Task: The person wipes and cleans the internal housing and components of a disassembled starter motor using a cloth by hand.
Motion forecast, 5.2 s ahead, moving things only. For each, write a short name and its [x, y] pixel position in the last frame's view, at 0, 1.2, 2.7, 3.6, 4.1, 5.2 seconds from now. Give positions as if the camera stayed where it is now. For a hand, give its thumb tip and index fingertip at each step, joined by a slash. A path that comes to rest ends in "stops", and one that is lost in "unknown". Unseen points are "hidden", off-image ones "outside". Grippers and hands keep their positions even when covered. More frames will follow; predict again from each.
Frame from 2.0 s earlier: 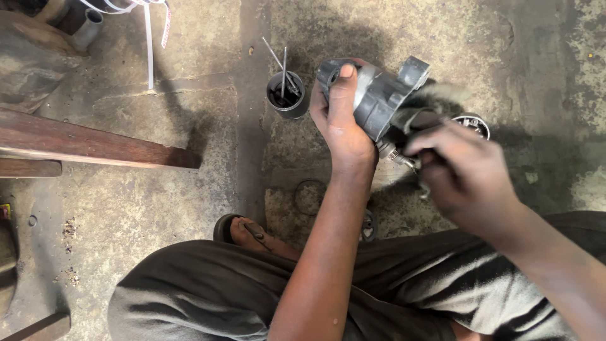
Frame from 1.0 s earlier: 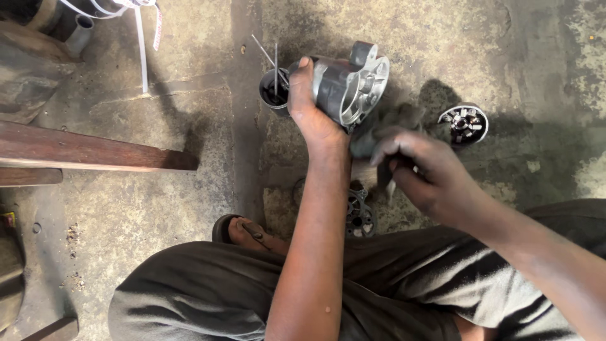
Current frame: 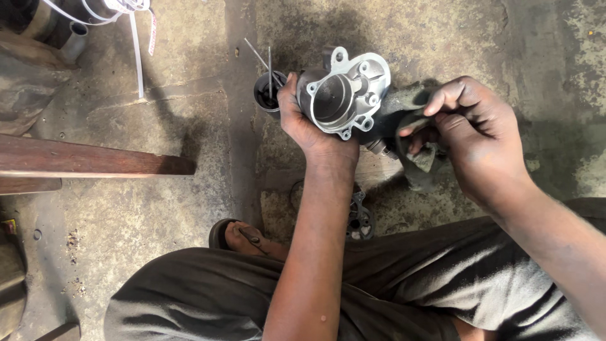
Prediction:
grey metal starter motor housing: [341, 95] [354, 99] [407, 107] [388, 113] [403, 121] [394, 132]
dirty olive-green cloth rag: [412, 133] [373, 149] [386, 194] [388, 191] [395, 207] [388, 214]
left hand: [287, 81]/[316, 70] [313, 70]/[335, 70] [434, 99]/[400, 80] [403, 83]/[373, 93] [416, 101]/[381, 94] [408, 106]/[373, 96]
right hand: [434, 108]/[430, 108] [402, 151]/[387, 139] [396, 174]/[390, 159] [387, 189]/[397, 177] [414, 183]/[410, 178] [420, 211]/[413, 218]

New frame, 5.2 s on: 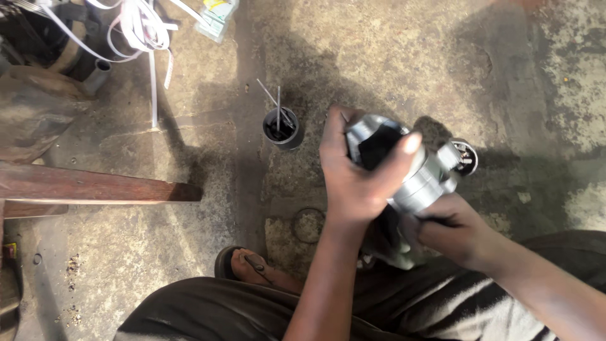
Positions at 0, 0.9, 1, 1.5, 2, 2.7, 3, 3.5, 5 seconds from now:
grey metal starter motor housing: [398, 163] [337, 129] [347, 127] [404, 168] [414, 181] [352, 136] [356, 138] [385, 153] [400, 135]
dirty olive-green cloth rag: [390, 239] [395, 174] [403, 165] [456, 129] [462, 138] [438, 175] [404, 142] [433, 175] [401, 205]
left hand: [410, 141]/[379, 131] [270, 108]/[316, 103] [284, 111]/[326, 107] [369, 136]/[400, 130] [406, 154]/[418, 138] [289, 108]/[324, 110] [321, 103]/[347, 113] [353, 110]/[364, 114] [421, 140]/[396, 97]
right hand: [420, 237]/[414, 243] [445, 164]/[440, 149] [457, 147]/[455, 126] [492, 111]/[502, 92] [488, 124]/[486, 106] [453, 149]/[459, 150] [417, 179]/[395, 152] [405, 219]/[389, 187] [407, 160]/[404, 145]

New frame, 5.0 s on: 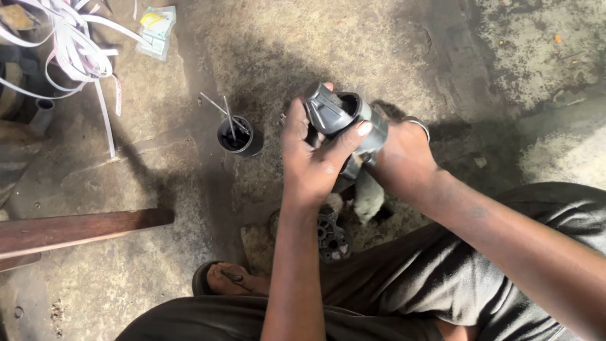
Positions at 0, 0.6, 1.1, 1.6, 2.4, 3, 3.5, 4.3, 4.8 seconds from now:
grey metal starter motor housing: [346, 123] [334, 132] [326, 135] [344, 151] [357, 159] [359, 173] [344, 162] [316, 150] [336, 138]
dirty olive-green cloth rag: [365, 189] [362, 215] [441, 91] [374, 129] [382, 156] [390, 178] [371, 172] [340, 154] [363, 157]
left hand: [364, 125]/[336, 86] [322, 152]/[326, 85] [330, 142]/[320, 85] [363, 153]/[350, 105] [366, 166]/[344, 97] [368, 186]/[357, 120] [354, 172]/[355, 126] [329, 157]/[304, 94] [336, 129]/[316, 114]
right hand: [364, 145]/[358, 131] [362, 185]/[341, 171] [474, 90]/[459, 51] [403, 132]/[358, 117] [372, 134]/[369, 109] [381, 157]/[374, 143] [355, 145]/[357, 136] [344, 140]/[341, 141] [367, 131]/[354, 114]

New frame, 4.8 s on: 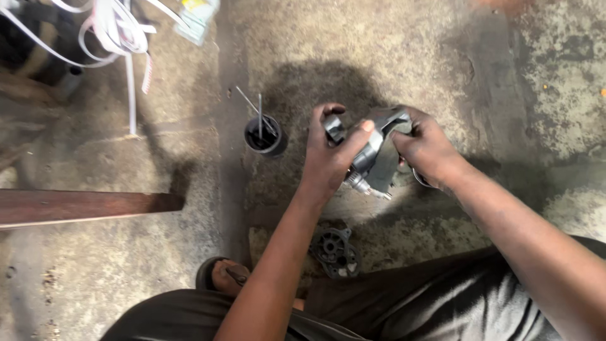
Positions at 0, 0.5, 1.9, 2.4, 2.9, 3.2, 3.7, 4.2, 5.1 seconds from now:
grey metal starter motor housing: [365, 139] [366, 124] [404, 110] [359, 91] [362, 94] [357, 91] [412, 123] [418, 122] [373, 109]
dirty olive-green cloth rag: [383, 163] [384, 157] [437, 154] [436, 101] [437, 103] [435, 112] [412, 148] [417, 143] [441, 89]
left hand: [368, 130]/[347, 112] [365, 109]/[344, 100] [421, 153]/[380, 52] [374, 118]/[332, 42] [340, 94]/[329, 52] [325, 90]/[328, 59] [435, 160]/[387, 74] [437, 165]/[387, 66] [390, 144]/[341, 42]
right hand: [392, 138]/[382, 118] [400, 127]/[394, 112] [406, 121]/[401, 114] [472, 110]/[456, 71] [463, 88]/[450, 81] [457, 95]/[440, 85] [398, 131]/[393, 112] [410, 143]/[404, 113] [461, 86]/[461, 62]

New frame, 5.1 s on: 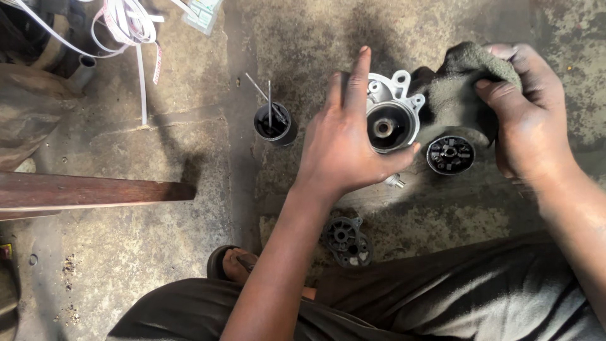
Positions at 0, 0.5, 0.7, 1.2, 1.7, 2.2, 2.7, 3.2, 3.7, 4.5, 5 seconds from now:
grey metal starter motor housing: [390, 114] [386, 148] [391, 154] [384, 114] [362, 84] [388, 112] [411, 120] [389, 114] [388, 117] [356, 91] [347, 99]
dirty olive-green cloth rag: [464, 90] [411, 108] [412, 110] [457, 120] [426, 116] [425, 169] [451, 155] [433, 91] [430, 101] [442, 125] [402, 128]
left hand: [408, 149]/[355, 45] [393, 143]/[376, 49] [396, 144]/[382, 52] [395, 150]/[364, 47] [396, 114]/[317, 27] [415, 150]/[366, 29] [420, 169]/[404, 37] [404, 151]/[377, 25] [399, 158]/[375, 36] [397, 109]/[299, 41] [342, 88]/[293, 74]
right hand: [487, 86]/[486, 61] [415, 171]/[394, 128] [417, 164]/[403, 123] [496, 106]/[490, 41] [444, 155]/[445, 60] [430, 184]/[440, 85] [464, 160]/[476, 47] [452, 152]/[428, 86] [468, 134]/[443, 49] [471, 119]/[467, 50] [423, 183]/[363, 188]

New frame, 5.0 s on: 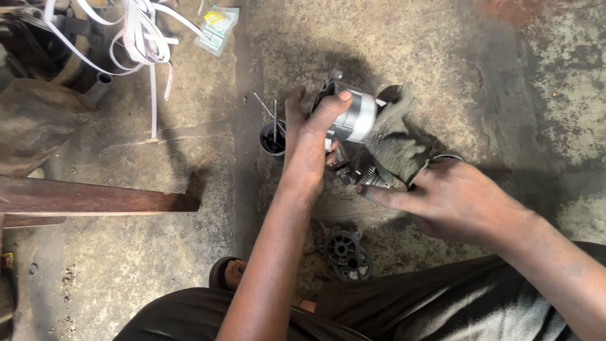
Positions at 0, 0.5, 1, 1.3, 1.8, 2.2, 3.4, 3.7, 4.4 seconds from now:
grey metal starter motor housing: [348, 114] [351, 108] [378, 113] [389, 112] [391, 110] [383, 121] [375, 112] stops
dirty olive-green cloth rag: [400, 142] [398, 138] [408, 183] [457, 150] [461, 155] [444, 153] [415, 158] [437, 150] [434, 125]
left hand: [345, 104]/[298, 89] [380, 121]/[313, 87] [411, 134]/[369, 93] [420, 135]/[358, 77] [419, 142]/[355, 69] [415, 143]/[364, 83] [403, 136]/[347, 70] [391, 122]/[360, 74] [409, 126]/[354, 83]
right hand: [420, 195]/[363, 197] [399, 187]/[384, 180] [423, 180]/[426, 176] [421, 185]/[392, 182] [405, 186]/[388, 175] [415, 190]/[407, 205] [410, 207]/[401, 199] [470, 174]/[476, 180] [408, 167]/[390, 155]

